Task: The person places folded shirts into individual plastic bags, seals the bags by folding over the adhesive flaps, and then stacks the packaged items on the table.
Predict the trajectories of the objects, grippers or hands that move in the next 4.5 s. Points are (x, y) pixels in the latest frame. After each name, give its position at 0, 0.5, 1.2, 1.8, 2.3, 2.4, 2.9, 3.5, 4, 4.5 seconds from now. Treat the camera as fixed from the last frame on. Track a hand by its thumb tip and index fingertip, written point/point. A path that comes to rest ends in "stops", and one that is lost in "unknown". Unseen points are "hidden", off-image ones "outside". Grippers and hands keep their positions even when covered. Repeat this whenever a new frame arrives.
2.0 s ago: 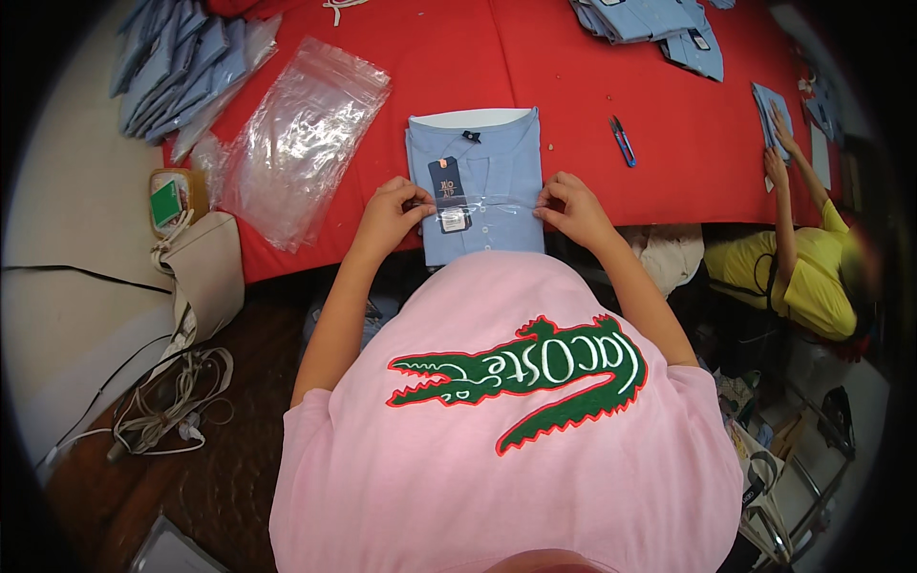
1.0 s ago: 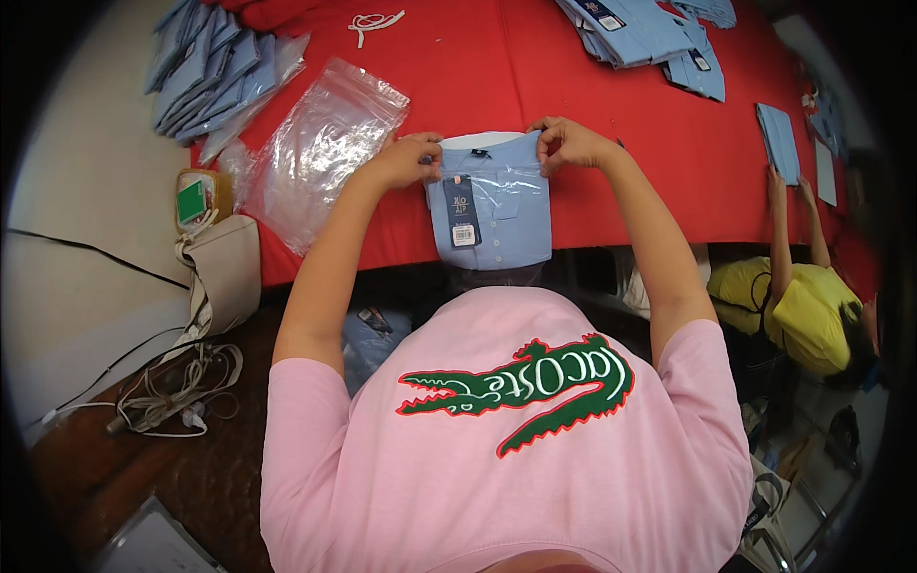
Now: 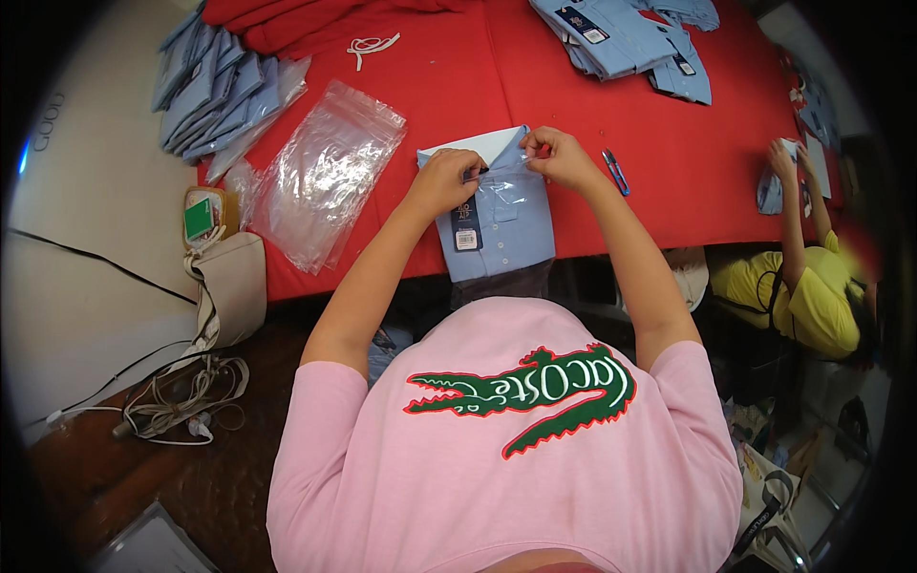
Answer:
folded light blue shirt: (493, 206) (494, 209) (491, 212) (492, 212) (492, 207) (492, 207) (493, 212) (489, 67) (490, 121) (485, 99)
clear plastic bag: (499, 235) (499, 233) (495, 236) (496, 239) (497, 239) (496, 235) (494, 216) (489, 71) (489, 121) (487, 116)
left hand: (479, 182)/(475, 172) (469, 162)/(463, 152) (478, 165)/(475, 155) (477, 165)/(474, 154) (463, 184)/(458, 183) (456, 179)/(450, 181) (440, 140)/(434, 148) (454, 145)/(449, 137) (495, 184)/(513, 153) (500, 151)/(511, 114)
right hand: (529, 166)/(531, 158) (501, 174)/(486, 154) (493, 177)/(495, 169) (485, 213)/(470, 198) (514, 178)/(510, 172) (519, 174)/(518, 169) (519, 136)/(528, 133) (582, 140)/(583, 133) (504, 237)/(506, 197) (507, 246)/(509, 210)

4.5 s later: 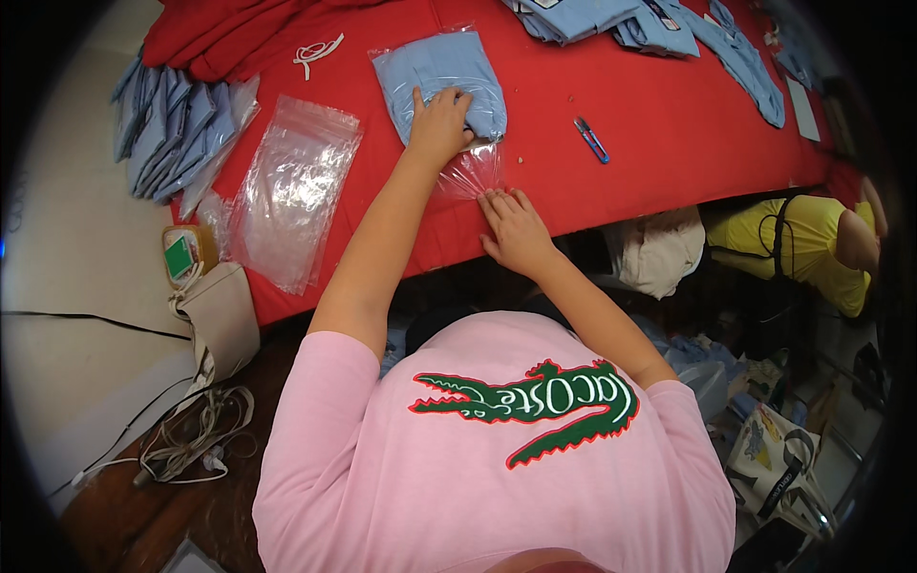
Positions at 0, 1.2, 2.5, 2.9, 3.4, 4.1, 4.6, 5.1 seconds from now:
clear plastic bag: (446, 103) (448, 109) (448, 109) (450, 110) (451, 114) (449, 115) (454, 116) (454, 121)
left hand: (466, 137)/(472, 96) (437, 137)/(443, 129) (447, 148)/(447, 139) (450, 150)/(451, 140) (465, 230)/(461, 202) (489, 159)/(488, 123) (503, 177)/(507, 130) (496, 170)/(509, 133)
right hand: (487, 234)/(483, 197) (473, 157)/(472, 152) (459, 145)/(463, 143) (474, 301)/(488, 306) (522, 178)/(520, 165) (506, 201)/(510, 196) (514, 212)/(512, 204) (475, 211)/(478, 201)

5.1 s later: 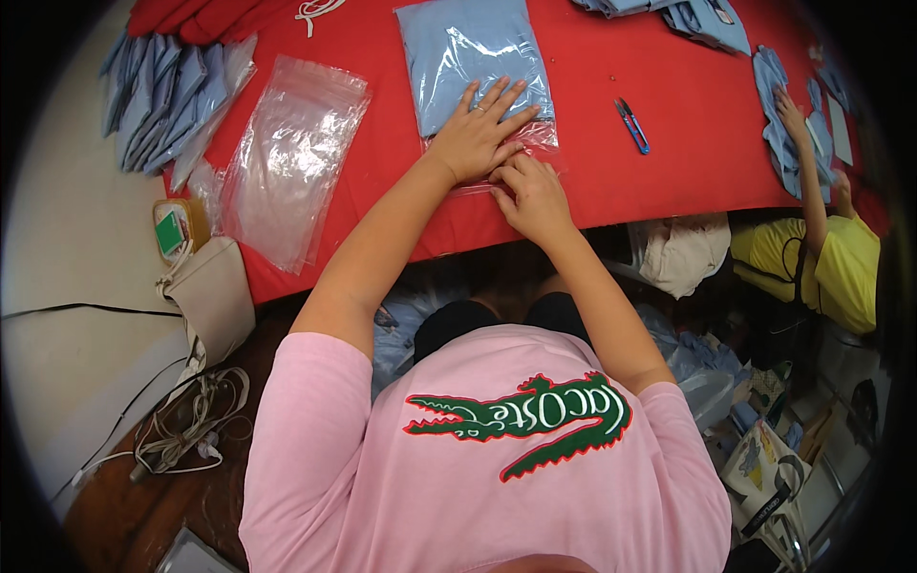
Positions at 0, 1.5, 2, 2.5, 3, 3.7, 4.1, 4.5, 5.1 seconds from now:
right hand: (495, 191)/(499, 180) (479, 206)/(480, 196) (465, 212)/(465, 199) (468, 220)/(465, 211) (455, 225)/(446, 215) (567, 206)/(564, 194) (571, 205)/(570, 194) (579, 196)/(574, 187) (541, 62)/(538, 54)

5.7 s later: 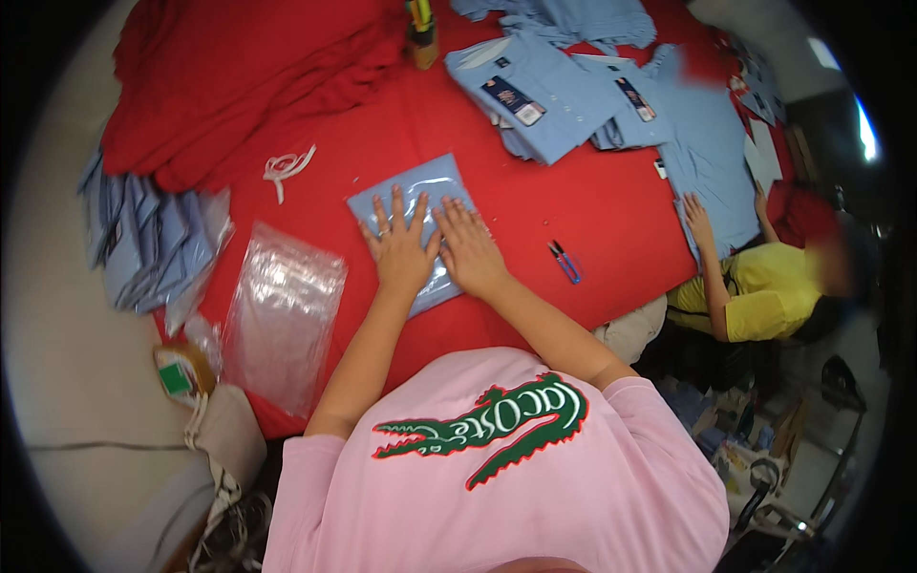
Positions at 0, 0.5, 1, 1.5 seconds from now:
folded light blue shirt: (423, 233) (423, 233) (423, 233) (450, 224)
clear plastic bag: (424, 236) (424, 236) (424, 236) (453, 228)
left hand: (436, 232)/(420, 194) (428, 233)/(416, 197) (407, 235)/(371, 201) (424, 253)/(379, 219)
right hand: (443, 249)/(438, 210) (432, 255)/(433, 215) (413, 289)/(410, 260) outside

